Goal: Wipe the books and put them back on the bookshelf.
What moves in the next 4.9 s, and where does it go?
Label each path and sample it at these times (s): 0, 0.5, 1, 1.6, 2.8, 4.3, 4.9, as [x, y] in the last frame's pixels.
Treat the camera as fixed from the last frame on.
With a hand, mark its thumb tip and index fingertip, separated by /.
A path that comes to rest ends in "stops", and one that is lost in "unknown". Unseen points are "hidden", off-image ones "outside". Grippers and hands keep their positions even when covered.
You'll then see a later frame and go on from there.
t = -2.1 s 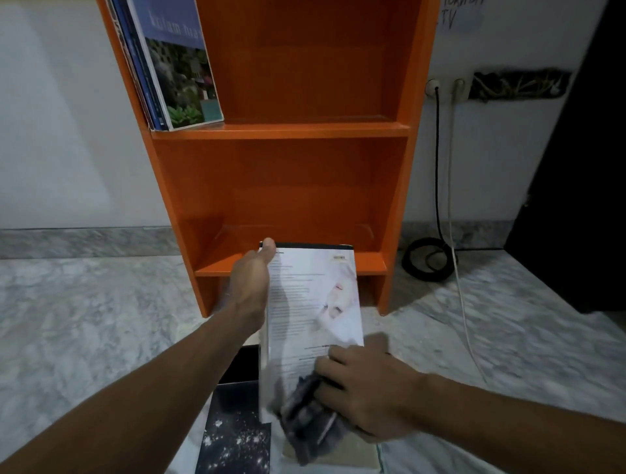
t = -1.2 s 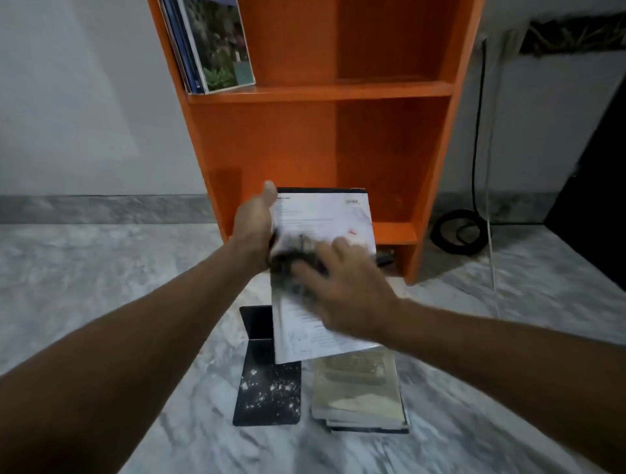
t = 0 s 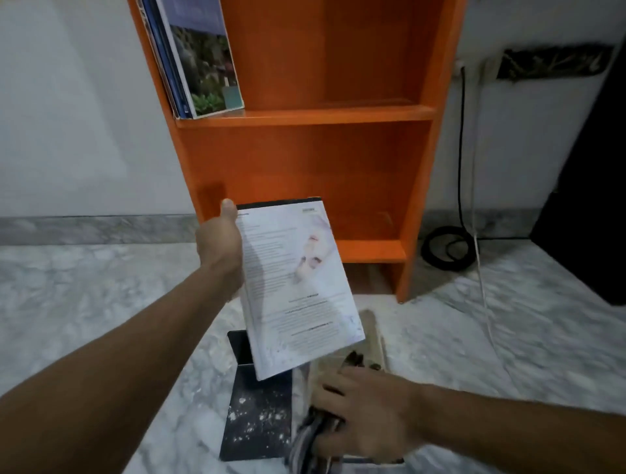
white book titled Allah: [295, 285] [312, 258] [330, 243] [289, 251] [299, 276] [301, 269] [292, 213]
gray plaid cloth: [315, 438] [329, 251] [387, 203] [370, 310] [330, 258] [348, 406] [356, 404]
left hand: [227, 201]/[240, 213] [266, 197]/[267, 211] [264, 188]/[305, 212] [221, 177]/[242, 207] [263, 185]/[261, 207] [227, 212]/[244, 227] [216, 225]/[230, 224]
right hand: [332, 436]/[320, 439] [305, 309]/[331, 241] [348, 256]/[352, 224] [383, 317]/[355, 299] [345, 266]/[329, 244] [342, 389]/[338, 370] [330, 220]/[339, 210]

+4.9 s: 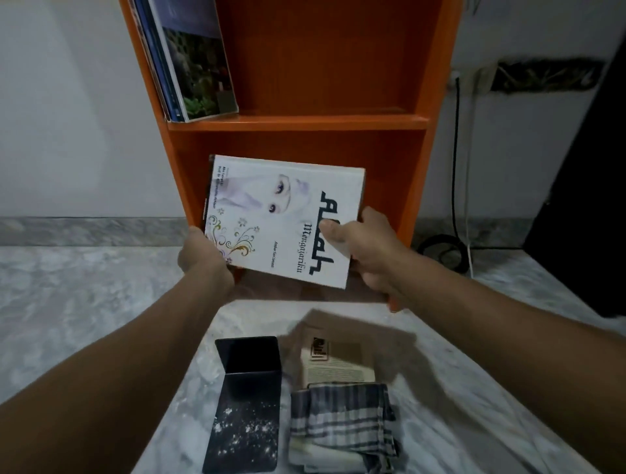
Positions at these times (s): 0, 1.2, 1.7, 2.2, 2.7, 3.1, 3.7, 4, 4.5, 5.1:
white book titled Allah: [282, 221] [212, 72] [217, 30] [234, 52] [200, 51] [195, 49] [205, 57] stops
gray plaid cloth: [342, 420] [342, 420] [342, 420] [342, 420] [342, 420] [342, 420] [342, 420] [342, 420] [342, 420] [358, 386]
left hand: [205, 231]/[219, 230] [184, 116]/[178, 105] [207, 76]/[198, 70] [220, 92]/[213, 76] [210, 97]/[188, 81] [199, 104]/[185, 91] [208, 134]/[209, 128] [274, 200]/[279, 197] [308, 278]/[307, 280] [316, 384]/[300, 376]
right hand: [320, 228]/[330, 218] [235, 124]/[255, 107] [254, 63]/[263, 47] [259, 85]/[261, 71] [237, 88]/[230, 72] [239, 94]/[229, 75] [229, 103]/[242, 95] [295, 157]/[302, 147] [344, 317]/[347, 312] [356, 390]/[366, 373]

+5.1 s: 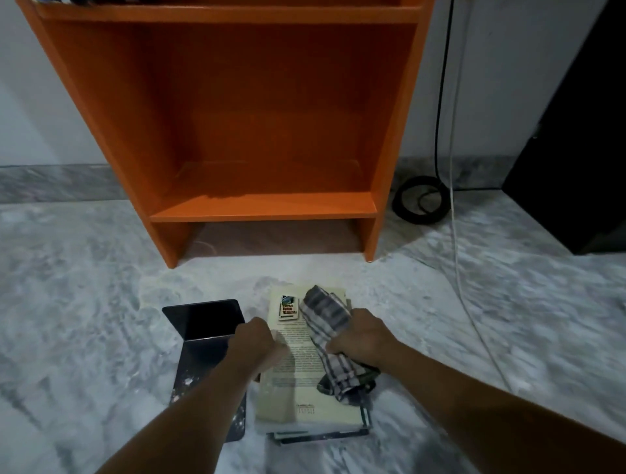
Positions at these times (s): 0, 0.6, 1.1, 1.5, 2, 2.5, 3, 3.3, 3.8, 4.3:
gray plaid cloth: [333, 342] [335, 339] [344, 299] [359, 285] [296, 347] [277, 274] [254, 235] [316, 201] [341, 181] [423, 241]
cream book titled Kompilasi Hukum Telematika: [303, 364] [305, 368] [297, 352] [294, 342] [292, 294] [288, 276] [267, 273] [230, 258] [203, 241] [202, 203]
left hand: [286, 346]/[268, 340] [305, 346]/[297, 345] [284, 296]/[297, 295] [266, 211]/[291, 241] [263, 172]/[283, 204] [243, 138]/[268, 172] [213, 126]/[251, 164] [156, 117]/[208, 159] [81, 106]/[156, 151] [61, 98]/[144, 135]
right hand: [330, 350]/[341, 330] [327, 338]/[339, 331] [337, 298]/[343, 293] [343, 275]/[346, 265] [324, 348]/[309, 321] [289, 287]/[267, 244] [258, 270]/[243, 209] [341, 211]/[328, 166] [351, 183]/[329, 154] [396, 249]/[383, 226]

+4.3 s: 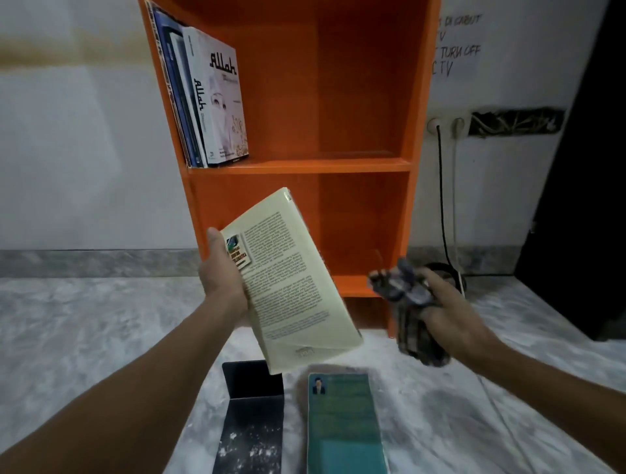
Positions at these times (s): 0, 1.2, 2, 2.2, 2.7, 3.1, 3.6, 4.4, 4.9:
gray plaid cloth: [411, 308] [315, 297] [339, 353] [346, 217] [382, 370] [338, 447] stops
cream book titled Kompilasi Hukum Telematika: [286, 281] [311, 305] [292, 299] [304, 308] [300, 285] [299, 308] [302, 318] [273, 171] [249, 125]
left hand: [215, 226]/[247, 242] [288, 204]/[295, 228] [253, 203]/[256, 228] [265, 208]/[272, 233] [247, 197]/[254, 220] [251, 217]/[257, 235] [268, 220]/[273, 241] [230, 176]/[216, 162] [214, 120]/[202, 108]
right hand: [400, 316]/[389, 299] [322, 301]/[307, 258] [330, 349]/[320, 337] [351, 222]/[324, 201] [381, 349]/[370, 333] [334, 426]/[339, 408] [349, 252]/[317, 272] [269, 154]/[271, 151] [249, 107]/[256, 110]

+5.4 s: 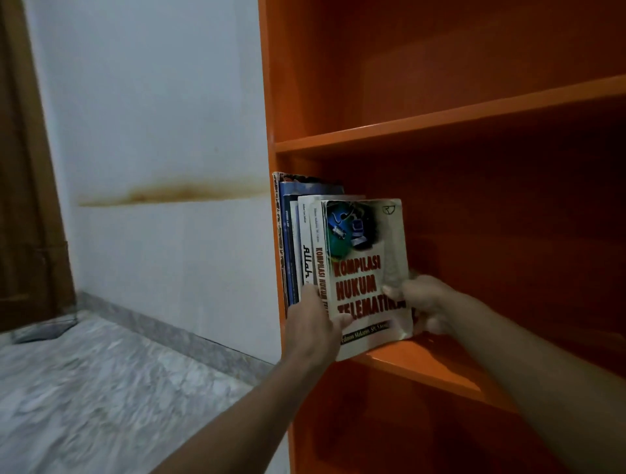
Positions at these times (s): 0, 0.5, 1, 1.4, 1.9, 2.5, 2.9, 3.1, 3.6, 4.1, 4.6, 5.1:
cream book titled Kompilasi Hukum Telematika: [364, 277] [350, 272] [345, 277] [343, 302] stops
left hand: [348, 310]/[333, 295] [346, 319]/[322, 306] [331, 358]/[325, 334] [338, 437]/[334, 414] outside outside outside outside outside outside outside outside
right hand: [386, 294]/[385, 292] [373, 293]/[373, 296] [362, 330]/[364, 315] [372, 397]/[386, 362] outside outside outside outside outside outside outside outside

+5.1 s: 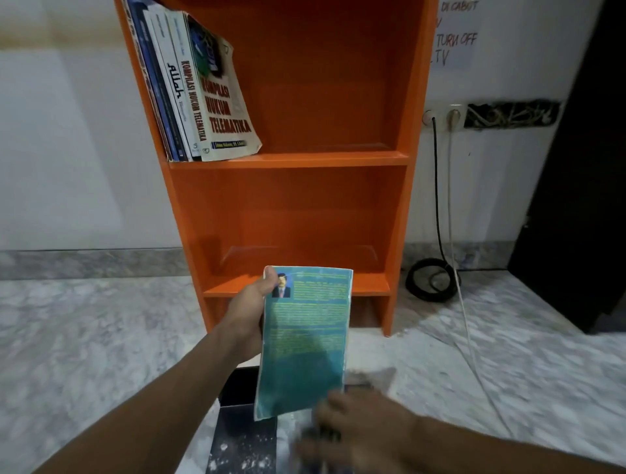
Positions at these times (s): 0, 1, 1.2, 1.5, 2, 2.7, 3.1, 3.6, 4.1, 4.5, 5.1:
gray plaid cloth: [321, 445] [333, 403] [349, 292] [340, 418] [330, 291] [313, 270] [305, 245] [301, 255] outside [329, 452] [317, 418]
teal book titled Arbitrase Online: [304, 340] [273, 319] [271, 325] [261, 303] [307, 295] [329, 337] [308, 343] [299, 340] [308, 314] [303, 330] [263, 266]
left hand: [276, 265]/[300, 282] [210, 252]/[236, 263] [206, 256]/[234, 270] [187, 242]/[216, 259] [267, 221]/[294, 248] [283, 229]/[322, 259] [281, 249]/[309, 265] [272, 247]/[295, 263] [267, 247]/[278, 265] [264, 269]/[272, 285] [237, 216]/[251, 228]
right hand: [337, 404]/[339, 398] [342, 389]/[327, 378] [371, 303]/[348, 275] [363, 401]/[333, 393] [312, 326]/[318, 293] [328, 289]/[308, 247] [336, 259]/[318, 221] [330, 267]/[306, 237] [339, 455]/[308, 444] [338, 428]/[319, 415] [305, 285]/[300, 284]

